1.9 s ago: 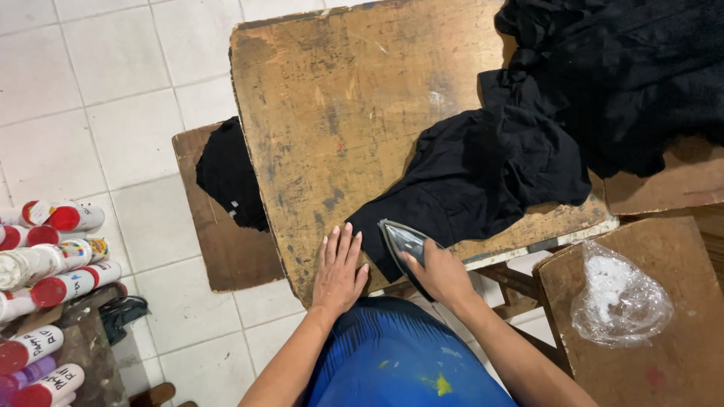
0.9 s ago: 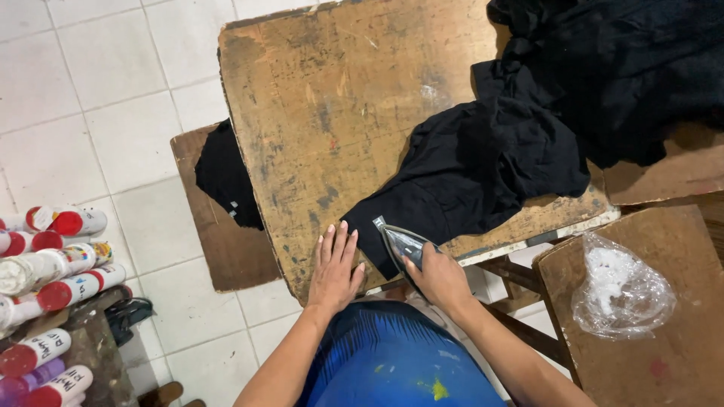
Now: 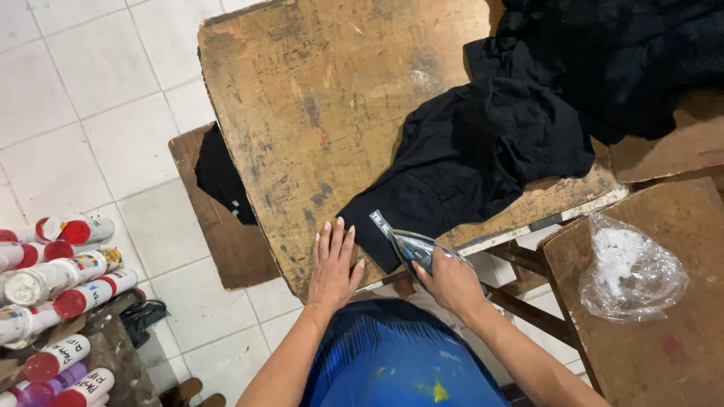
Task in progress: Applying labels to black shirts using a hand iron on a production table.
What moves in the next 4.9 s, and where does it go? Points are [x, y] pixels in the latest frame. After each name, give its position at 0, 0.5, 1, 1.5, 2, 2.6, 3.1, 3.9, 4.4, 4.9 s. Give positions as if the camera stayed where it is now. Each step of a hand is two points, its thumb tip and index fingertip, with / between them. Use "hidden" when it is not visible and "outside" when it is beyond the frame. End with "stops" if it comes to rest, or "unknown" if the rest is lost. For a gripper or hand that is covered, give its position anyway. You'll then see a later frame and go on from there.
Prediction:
hand iron: [425, 256] [431, 269] [619, 383] outside [693, 358] hidden hidden hidden hidden hidden
black shirt with white label: [477, 155] [477, 155] [477, 155] [477, 155] [477, 155] [477, 155] [475, 162] [492, 173] [291, 198] [115, 198]
left hand: [362, 261]/[353, 227] [362, 263]/[353, 228] [368, 255]/[351, 225] [375, 241]/[342, 222] [350, 233]/[330, 220] [358, 242]/[360, 243] [373, 246]/[374, 232] [357, 317]/[360, 305] outside outside
right hand: [414, 267]/[436, 269] [426, 279]/[445, 278] [667, 369]/[641, 398] outside [695, 387]/[676, 385] [497, 158]/[506, 147] [510, 141]/[518, 133] [656, 185]/[644, 172] [265, 101]/[156, 153] outside

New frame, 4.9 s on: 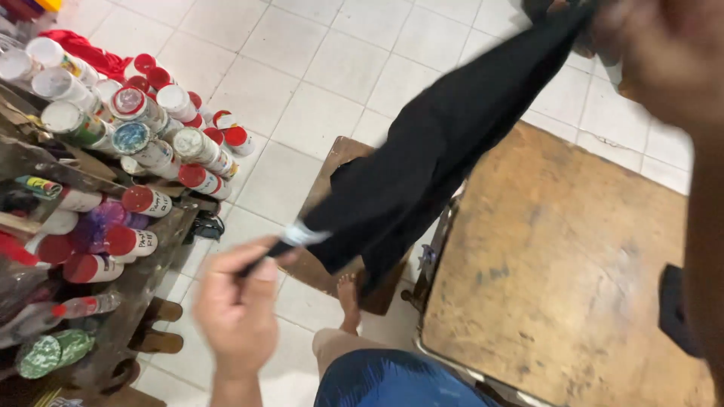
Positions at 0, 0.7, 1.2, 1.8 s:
black shirt with white label: [424, 164] [417, 205] [384, 185] [384, 185]
left hand: [270, 267]/[262, 251] [346, 214]/[351, 222] [318, 234]/[311, 230] [383, 333]/[371, 323]
right hand: outside/[607, 38] [419, 126]/[419, 128] [425, 139]/[421, 132] [528, 379]/[532, 355]

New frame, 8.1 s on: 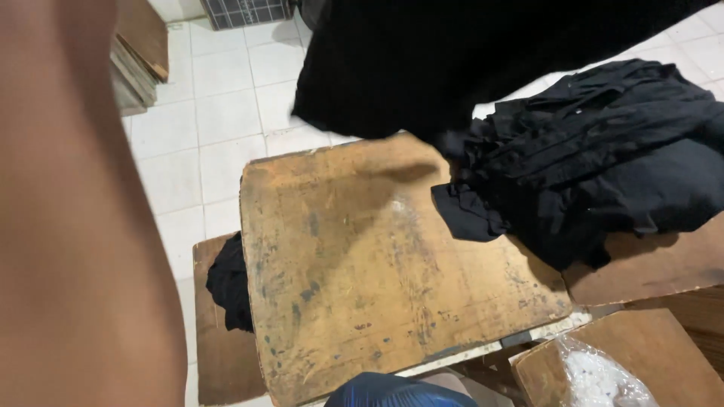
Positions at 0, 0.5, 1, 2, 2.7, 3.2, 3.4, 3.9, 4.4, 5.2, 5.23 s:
plain black shirt: [452, 57] [412, 226] [409, 233] [414, 216] [415, 215] [412, 214] [409, 215] [410, 223] [411, 230] stops
left hand: outside [308, 349]/[316, 333] [316, 362]/[315, 340] [321, 292]/[314, 281] [313, 283]/[311, 286] [332, 290]/[322, 264] [346, 294]/[332, 264] [376, 329]/[378, 292] [387, 380]/[406, 352] [365, 303]/[357, 270] [366, 302]/[357, 270]

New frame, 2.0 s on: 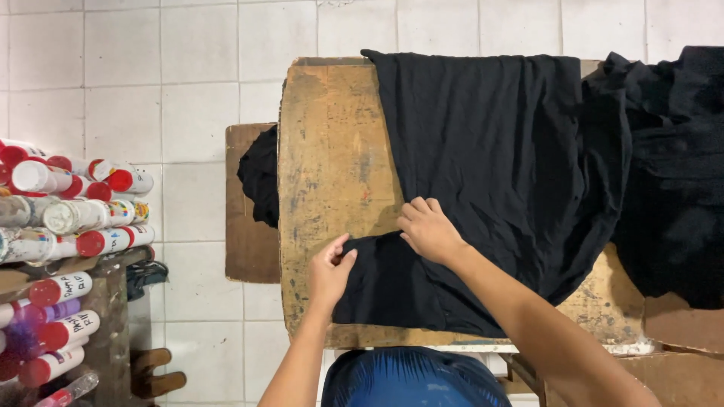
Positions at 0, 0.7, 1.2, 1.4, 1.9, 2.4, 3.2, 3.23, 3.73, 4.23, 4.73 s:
plain black shirt: [486, 187] [488, 185] [486, 186] [482, 185] [478, 196] [477, 205] [480, 210] stops
left hand: [353, 253]/[347, 237] [345, 238]/[343, 239] [366, 255]/[361, 223] [380, 261]/[371, 224] [404, 305]/[416, 267] [403, 357]/[430, 339] [399, 276]/[399, 239] [400, 276]/[400, 239] [415, 367]/[436, 337] [375, 365]/[365, 329] outside/[392, 387]
right hand: [404, 235]/[407, 229] [402, 230]/[403, 226] [412, 231]/[401, 231] [419, 243]/[410, 238] [455, 331]/[446, 319] [459, 330]/[456, 330] [425, 347]/[417, 312] [427, 349]/[419, 313] outside outside outside

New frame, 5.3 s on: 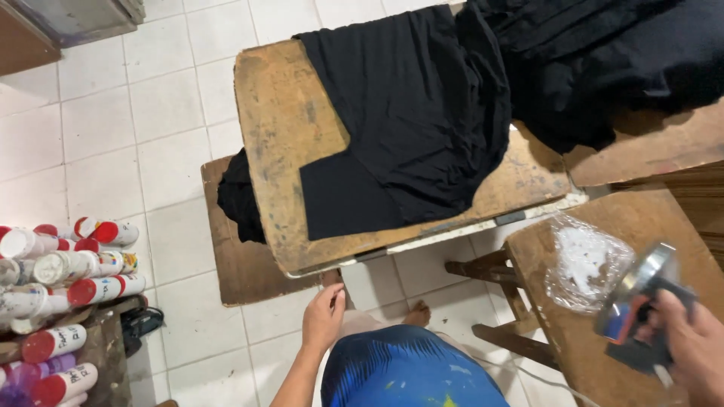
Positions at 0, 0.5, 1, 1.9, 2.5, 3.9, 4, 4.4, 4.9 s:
hand iron: [643, 311] [363, 216] [341, 211] [360, 218] [365, 229] [602, 369] [657, 363] [714, 350] [686, 365]
left hand: [341, 294]/[343, 286] [305, 234]/[289, 205] [308, 228]/[291, 204] [311, 232]/[293, 205] [310, 232]/[292, 204] [299, 300]/[273, 297] [316, 313]/[291, 306] [321, 258]/[299, 238] [316, 233]/[303, 217]
right hand: [662, 291]/[654, 315] [359, 193]/[367, 212] [327, 198]/[345, 216] [348, 204]/[364, 220] [353, 218]/[374, 230] [651, 352]/[630, 378] [719, 366]/[686, 385] outside/[715, 356] [691, 384]/[677, 393]

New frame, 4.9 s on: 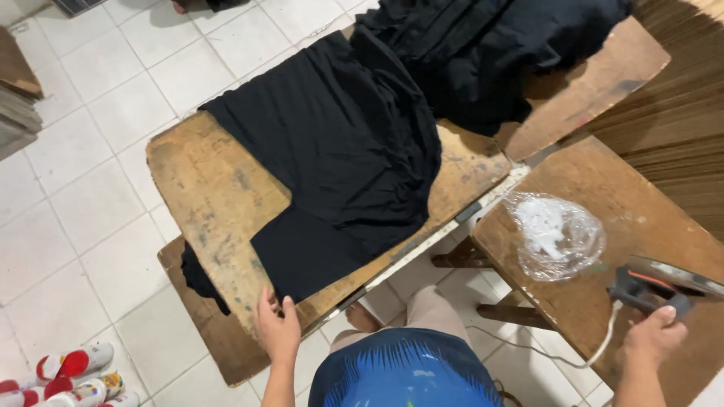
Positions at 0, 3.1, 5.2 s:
plain black shirt: [337, 158] [369, 139] [354, 55]
left hand: [285, 298]/[266, 286] [202, 222]/[214, 202] [187, 67]/[207, 74]
right hand: [671, 307]/[663, 318] [396, 95]/[429, 84] [429, 35]/[441, 21]

